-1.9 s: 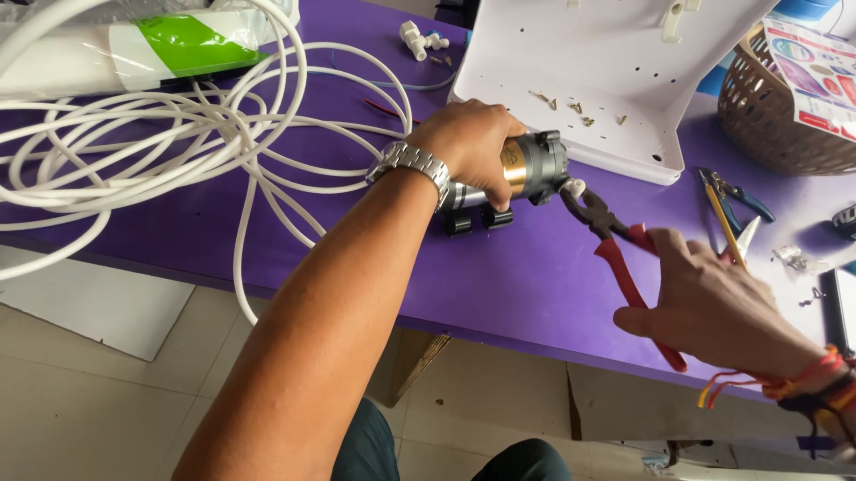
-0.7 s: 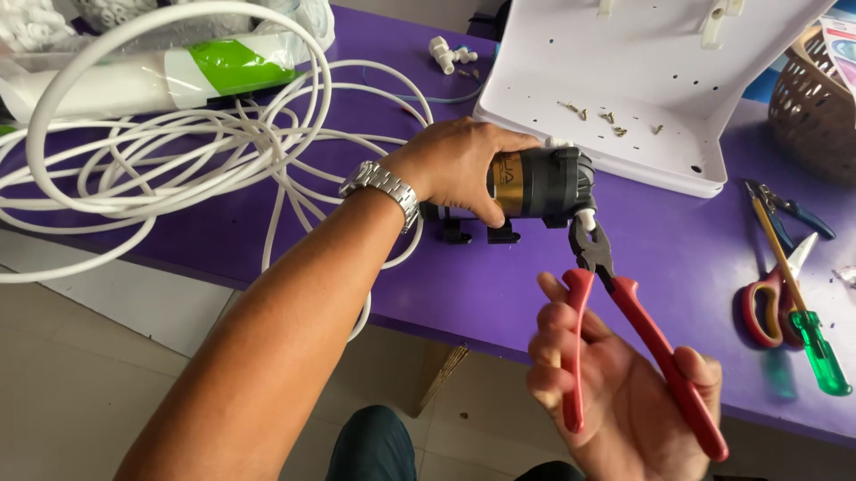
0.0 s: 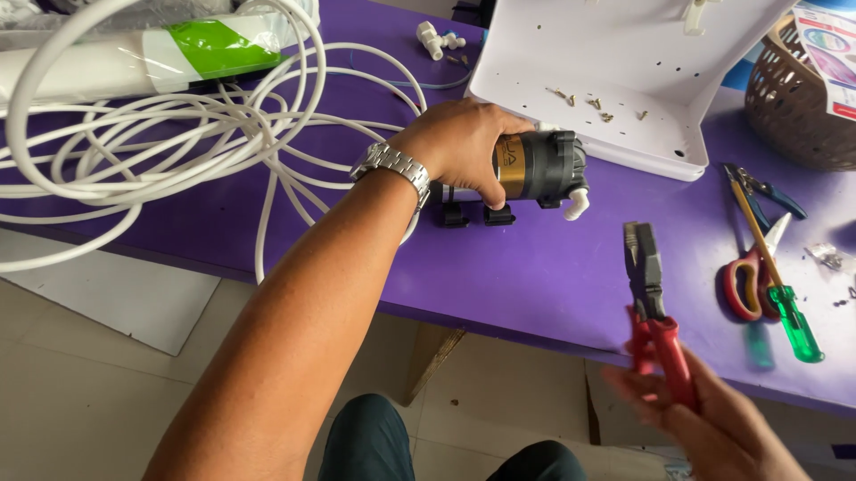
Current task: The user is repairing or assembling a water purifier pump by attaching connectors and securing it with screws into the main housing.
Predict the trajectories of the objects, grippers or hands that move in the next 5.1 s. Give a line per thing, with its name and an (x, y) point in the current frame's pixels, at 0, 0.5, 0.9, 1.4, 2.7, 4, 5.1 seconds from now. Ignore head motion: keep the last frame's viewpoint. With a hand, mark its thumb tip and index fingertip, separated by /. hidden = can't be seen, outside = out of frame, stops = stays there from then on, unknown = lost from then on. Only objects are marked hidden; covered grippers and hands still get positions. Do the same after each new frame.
red-handled pliers: (651, 318) (645, 258) (622, 241) (618, 237) (618, 235) (612, 234) (593, 246)
left hand: (490, 209)/(525, 130) (499, 202)/(503, 145) (501, 198)/(499, 144) (500, 200)/(499, 147) (499, 202)/(496, 147) (500, 198)/(497, 145) (500, 207)/(504, 142)
right hand: (660, 412)/(647, 337) (653, 319)/(702, 252) (628, 294)/(666, 251) (631, 291)/(663, 272) (633, 288)/(663, 273) (616, 288)/(641, 239) (625, 287)/(584, 293)

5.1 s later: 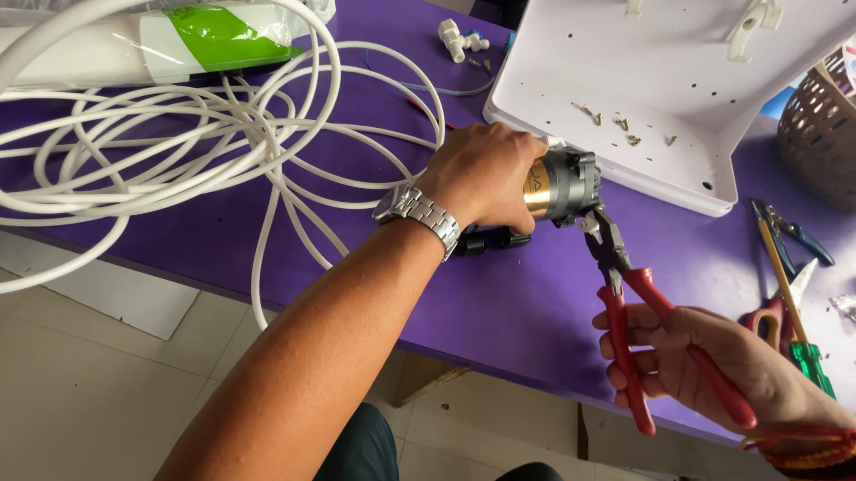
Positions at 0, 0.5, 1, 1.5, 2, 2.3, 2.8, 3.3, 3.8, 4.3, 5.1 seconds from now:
black and gold water pump: (538, 187) (546, 180) (543, 172) (540, 172) (543, 172) (539, 168) (534, 172) (623, 167) (605, 186) (601, 210) (631, 204)
red-handled pliers: (629, 290) (669, 292) outside (836, 310) outside stops
white plastic purifier housing: (642, 94) (642, 94) (642, 94) (642, 94) (642, 94) (670, 49) (688, 63) (693, 120) (690, 141) (701, 156) (684, 167)
left hand: (524, 232)/(534, 160) (528, 226)/(531, 162) (534, 221)/(527, 158) (531, 219)/(522, 160) (532, 220)/(525, 154) (531, 215)/(522, 149) (535, 225)/(525, 134) (605, 230)/(630, 113) (579, 242)/(611, 126) (575, 264)/(621, 176) (684, 248)/(570, 128)
right hand: (657, 332)/(609, 331) (715, 316)/(704, 335) outside (834, 333)/(851, 362) (646, 250)/(679, 211) (594, 181)/(616, 143) (601, 216)/(606, 183) (601, 272)/(604, 238) (605, 303)/(598, 274) (630, 358)/(629, 310) (526, 378)/(674, 293)

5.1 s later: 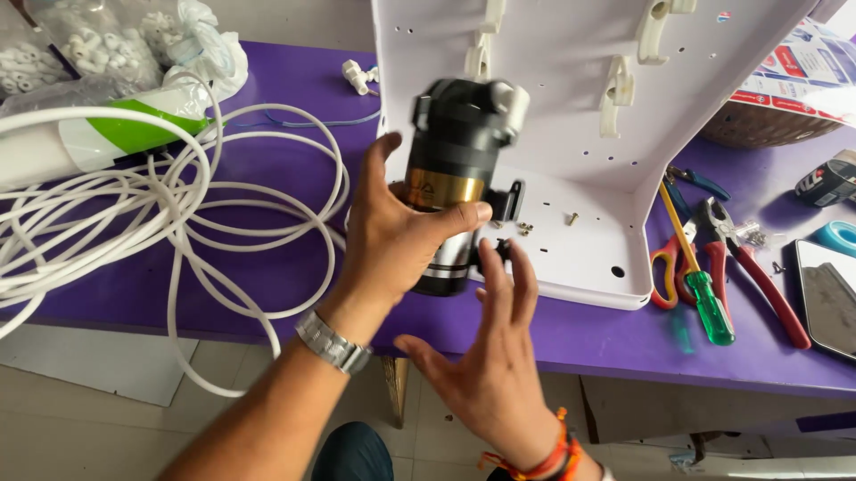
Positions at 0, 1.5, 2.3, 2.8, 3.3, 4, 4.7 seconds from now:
black and gold water pump: (448, 184) (352, 260) (349, 259) (348, 261) (347, 260) (344, 262) (337, 269)
small metal screw: hidden (497, 203) (497, 203) (501, 200) (520, 194) (527, 192) hidden
small metal screw: hidden (478, 213) (478, 213) (478, 213) (478, 213) (536, 194) hidden
left hand: (480, 210)/(397, 135) (377, 291)/(286, 250) (354, 293)/(301, 245) (358, 296)/(299, 247) (357, 298)/(297, 250) (356, 299)/(296, 248) (325, 337)/(290, 251)
right hand: (407, 343)/(486, 246) (383, 367)/(396, 254) (567, 200)/(565, 203) (514, 198)/(522, 197) (537, 155)/(532, 164) (540, 161)/(526, 165) (473, 176)/(479, 183)

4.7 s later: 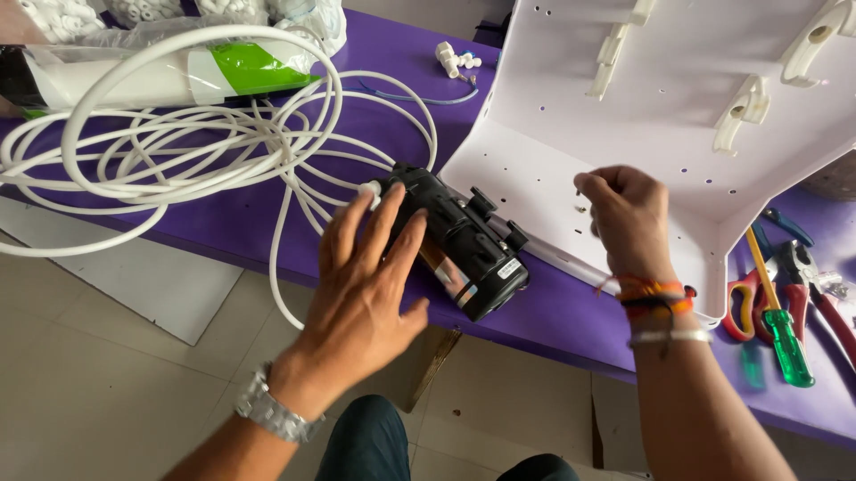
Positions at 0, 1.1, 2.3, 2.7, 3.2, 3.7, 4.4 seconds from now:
black and gold water pump: (452, 240) (489, 260) (558, 263) (554, 250) (571, 251) (575, 250) (587, 253)
small metal screw: hidden hidden hidden (647, 217) (630, 208) hidden hidden
left hand: (423, 304)/(417, 215) (471, 210)/(448, 198) (608, 186)/(560, 138) (636, 155)/(558, 131) (653, 154)/(585, 159) (651, 150)/(585, 161) (657, 162)/(598, 169)
right hand: (581, 178)/(581, 186) (581, 245)/(570, 246) (660, 224)/(639, 217) (635, 227)/(626, 214) (607, 212)/(599, 210) (599, 210)/(600, 199) (595, 211)/(594, 214)

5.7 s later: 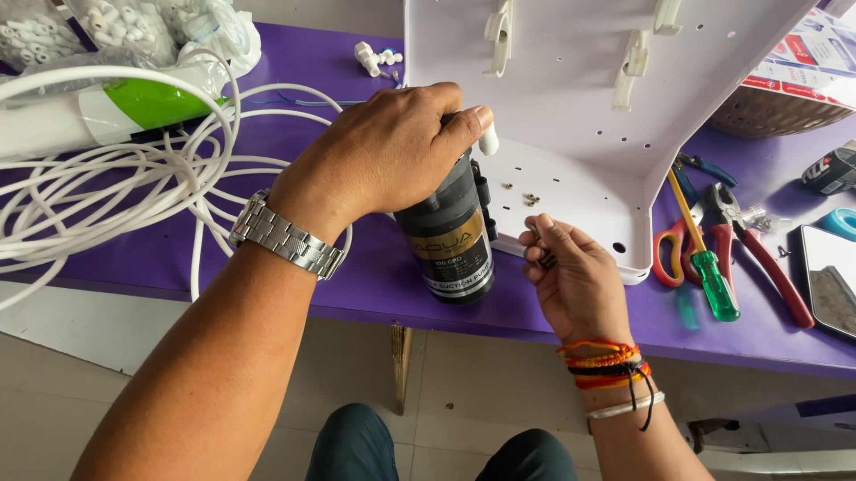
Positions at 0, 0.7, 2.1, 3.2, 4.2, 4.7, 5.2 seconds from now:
black and gold water pump: (445, 220) (443, 221) (441, 218) (472, 211) (474, 202) (471, 227) (468, 228)
small metal screw: (546, 257) (505, 224) hidden hidden hidden hidden hidden
left hand: (481, 113)/(456, 142) (481, 116)/(456, 141) (467, 107)/(439, 125) (484, 124)/(492, 120) (478, 120)/(474, 129) (549, 146)/(518, 99) (534, 122)/(529, 111)
right hand: (551, 221)/(534, 224) (523, 231)/(514, 221) (591, 218)/(577, 215) (486, 297)/(463, 289) (440, 266)/(444, 255) (565, 103)/(576, 109) (547, 110)/(550, 111)

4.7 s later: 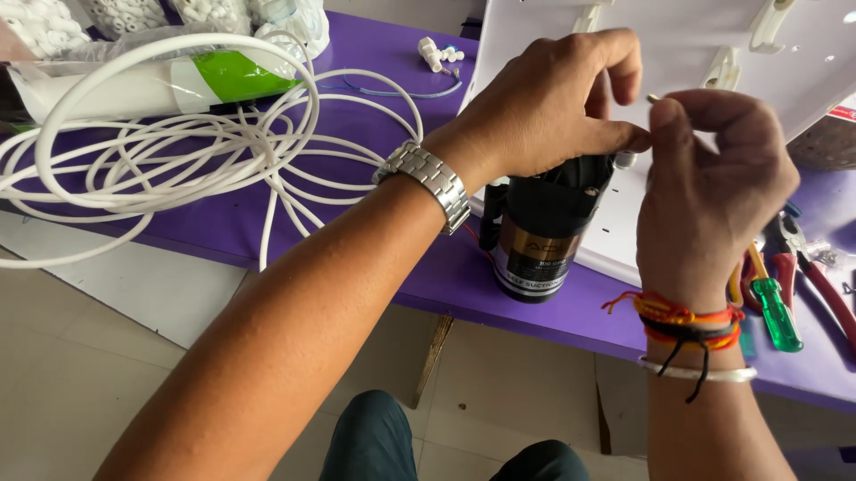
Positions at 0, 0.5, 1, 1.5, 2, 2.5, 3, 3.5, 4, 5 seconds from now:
black and gold water pump: (548, 218) (548, 217) (554, 220) (565, 214) (551, 210) (551, 212) (548, 216) (547, 217) (606, 196) (572, 193)
small metal screw: (654, 99) (642, 112) (570, 136) (515, 154) (510, 179) hidden hidden hidden hidden hidden
left hand: (643, 144)/(616, 96) (635, 119)/(631, 107) (653, 115)/(634, 108) (511, 163)/(514, 157) (506, 179)/(505, 180) (507, 184)/(500, 183) (507, 187)/(504, 182) (503, 180)/(506, 175) (607, 210)/(609, 135) (649, 178)/(665, 132)
right hand: (674, 102)/(680, 109) (652, 107)/(652, 110) (627, 128)/(648, 95) (579, 160)/(623, 136) (568, 156)/(618, 139) (564, 158)/(614, 140) (568, 162)/(610, 138) (568, 166)/(607, 141) (594, 162)/(624, 137) outside/(697, 85)

